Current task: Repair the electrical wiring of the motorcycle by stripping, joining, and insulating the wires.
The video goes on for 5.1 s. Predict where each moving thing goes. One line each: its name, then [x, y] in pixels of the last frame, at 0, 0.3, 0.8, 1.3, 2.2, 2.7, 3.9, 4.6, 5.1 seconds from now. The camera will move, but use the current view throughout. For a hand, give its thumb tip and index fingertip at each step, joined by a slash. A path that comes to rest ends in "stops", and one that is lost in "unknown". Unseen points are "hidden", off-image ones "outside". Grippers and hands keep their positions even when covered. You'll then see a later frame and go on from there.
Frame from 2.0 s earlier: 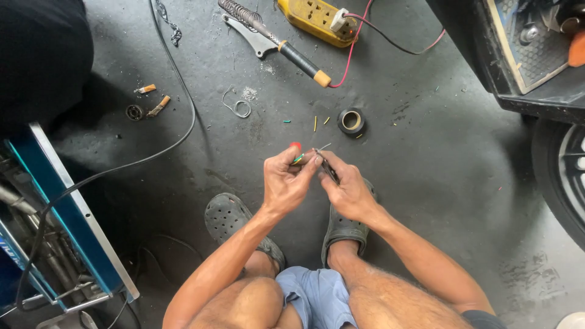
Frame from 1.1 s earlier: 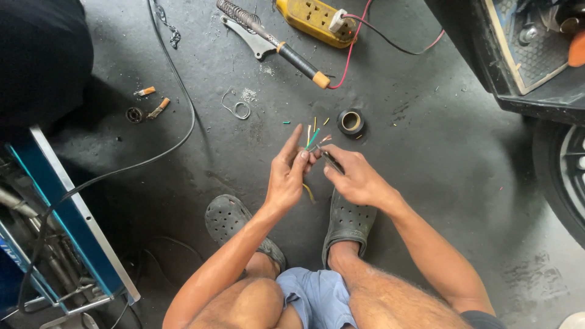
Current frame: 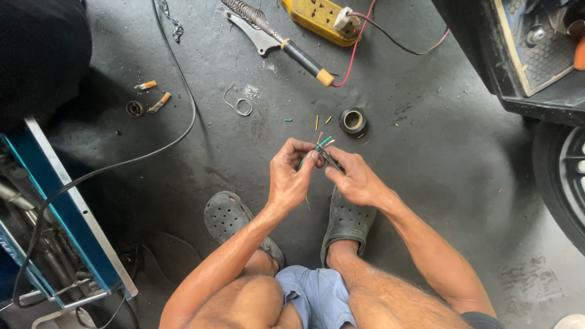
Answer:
multicolored wire bundle with red connector: [314, 150] [314, 150] [309, 153] [307, 154] [300, 157] [310, 164] [305, 162] [299, 167] [301, 166]
yellow-handled wire stripper: [331, 161] [330, 160] [330, 161] [329, 166] [389, 141] [393, 137] stops
left hand: [315, 152]/[316, 148] [317, 150]/[317, 146] [318, 151]/[318, 150] [319, 155]/[306, 169] [300, 151]/[304, 149] [313, 159]/[312, 146] [315, 155]/[311, 142] [310, 148]/[312, 146] [313, 149]/[315, 148]
right hand: [325, 169]/[320, 168] [327, 169]/[321, 168] [329, 170]/[322, 167] [324, 173]/[319, 171] [376, 153]/[402, 126] [327, 149]/[322, 152] [335, 146]/[321, 125] [325, 160]/[322, 158] [333, 158]/[328, 156]

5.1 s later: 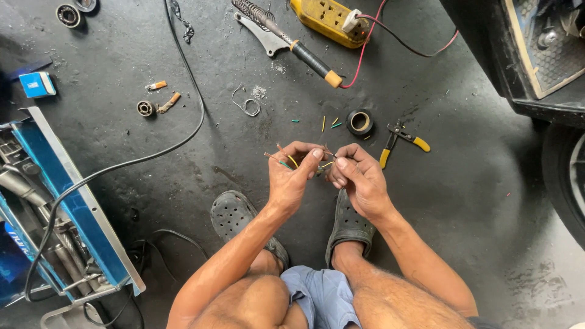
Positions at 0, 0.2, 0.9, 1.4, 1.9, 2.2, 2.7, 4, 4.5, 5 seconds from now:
multicolored wire bundle with red connector: [309, 166] [309, 167] [317, 167] [314, 162] [322, 163] [321, 169] [319, 166] [320, 168] [322, 170] [352, 172]
left hand: [322, 150]/[323, 149] [321, 150]/[323, 150] [324, 157]/[327, 157] [318, 151]/[323, 152] [324, 151]/[331, 155] [330, 159]/[329, 165] [330, 157]/[330, 158] [311, 159]/[315, 137] [315, 146]/[328, 143] [357, 148]/[370, 141]
right hand: [341, 159]/[336, 157] [341, 160]/[335, 157] [340, 153]/[335, 149] [344, 152]/[338, 154] [342, 152]/[340, 157] [337, 153]/[335, 155] [337, 151]/[335, 154] [353, 145]/[352, 144] [352, 141]/[346, 140] [371, 155]/[354, 139]

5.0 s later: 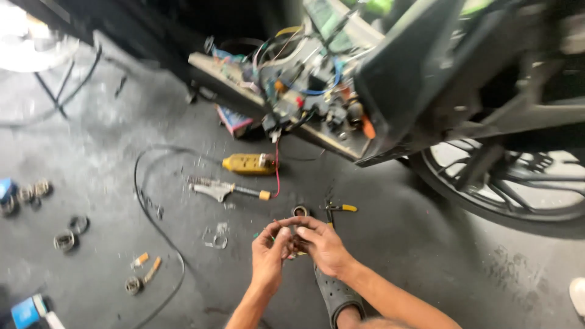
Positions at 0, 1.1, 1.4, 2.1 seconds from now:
multicolored wire bundle with red connector: [292, 245] [313, 246] [303, 270] outside
left hand: [287, 229]/[293, 222] [318, 247]/[319, 248] [310, 262]/[312, 264] outside
right hand: [297, 228]/[283, 224] [505, 323]/[513, 303] [578, 295]/[568, 280] outside

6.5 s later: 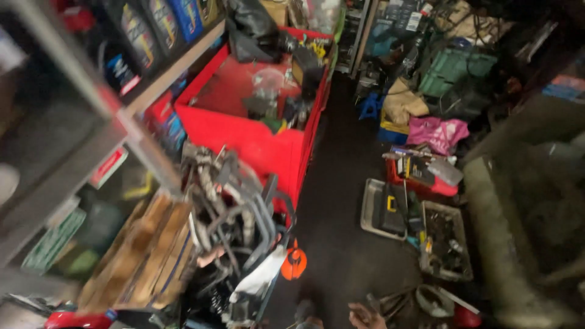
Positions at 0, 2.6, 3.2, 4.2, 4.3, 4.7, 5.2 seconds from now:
right hand: [352, 314]/[349, 305] outside/[250, 316] outside outside outside outside outside

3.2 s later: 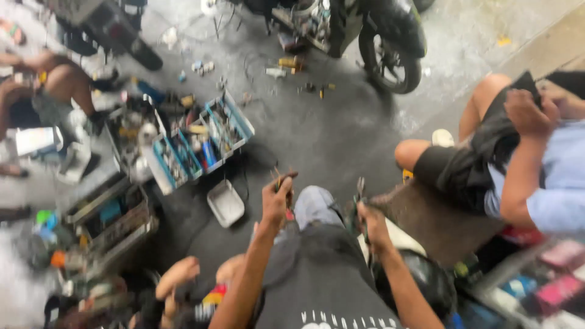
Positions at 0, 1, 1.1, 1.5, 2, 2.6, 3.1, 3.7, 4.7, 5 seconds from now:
multicolored wire bundle with red connector: [284, 194] [277, 66] [277, 67] [290, 79] [297, 83] stops
teal-handled cutting pliers: [360, 199] [301, 43] [296, 44] [292, 55] [299, 59] [300, 54] [298, 53] [299, 56] [298, 61] [299, 63]
left hand: [291, 178]/[296, 180] [280, 57]/[281, 56] [282, 57]/[284, 58] [293, 75]/[295, 75] [300, 78]/[302, 78] stops
right hand: [359, 205]/[360, 220] [311, 68]/[313, 69] [307, 67]/[307, 67] [295, 71]/[297, 73] [303, 75]/[304, 78] [305, 71]/[305, 74] [303, 72]/[304, 75] [305, 74]/[306, 77] [306, 79]/[308, 81] [308, 80]/[309, 83]

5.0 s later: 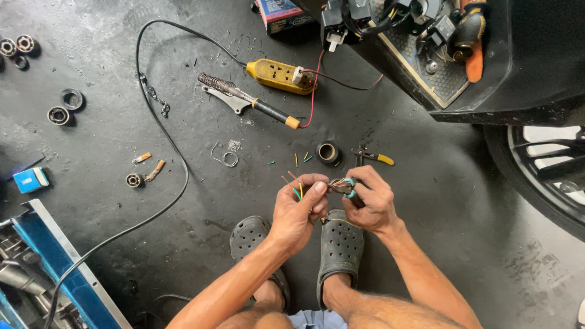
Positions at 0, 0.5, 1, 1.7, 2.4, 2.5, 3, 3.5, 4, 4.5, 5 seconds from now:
multicolored wire bundle with red connector: [308, 195] [298, 195] [298, 196] [298, 200] [298, 195] [298, 195] [298, 195] [296, 191] [295, 192] [302, 192] [309, 195]
teal-handled cutting pliers: [348, 187] [373, 170] [349, 190] [355, 186] [355, 186] [355, 186] [355, 186] [355, 186] [355, 186] [355, 186] hidden
left hand: [322, 184]/[327, 182] [316, 179]/[318, 175] [310, 187]/[311, 179] [314, 204]/[315, 179] [311, 200]/[306, 175] [312, 200]/[307, 174] [312, 200]/[308, 174] [311, 197]/[303, 171] [311, 195]/[302, 170] [311, 187]/[311, 184] [317, 190]/[323, 190]
right hand: [347, 186]/[349, 195] [367, 178]/[360, 165] [352, 201]/[356, 191] [325, 194]/[335, 203] [327, 203]/[331, 189] [329, 197]/[328, 196] [331, 197]/[330, 196] [328, 195]/[329, 188] [336, 191]/[335, 183] [338, 189]/[339, 204] [330, 174]/[327, 177]

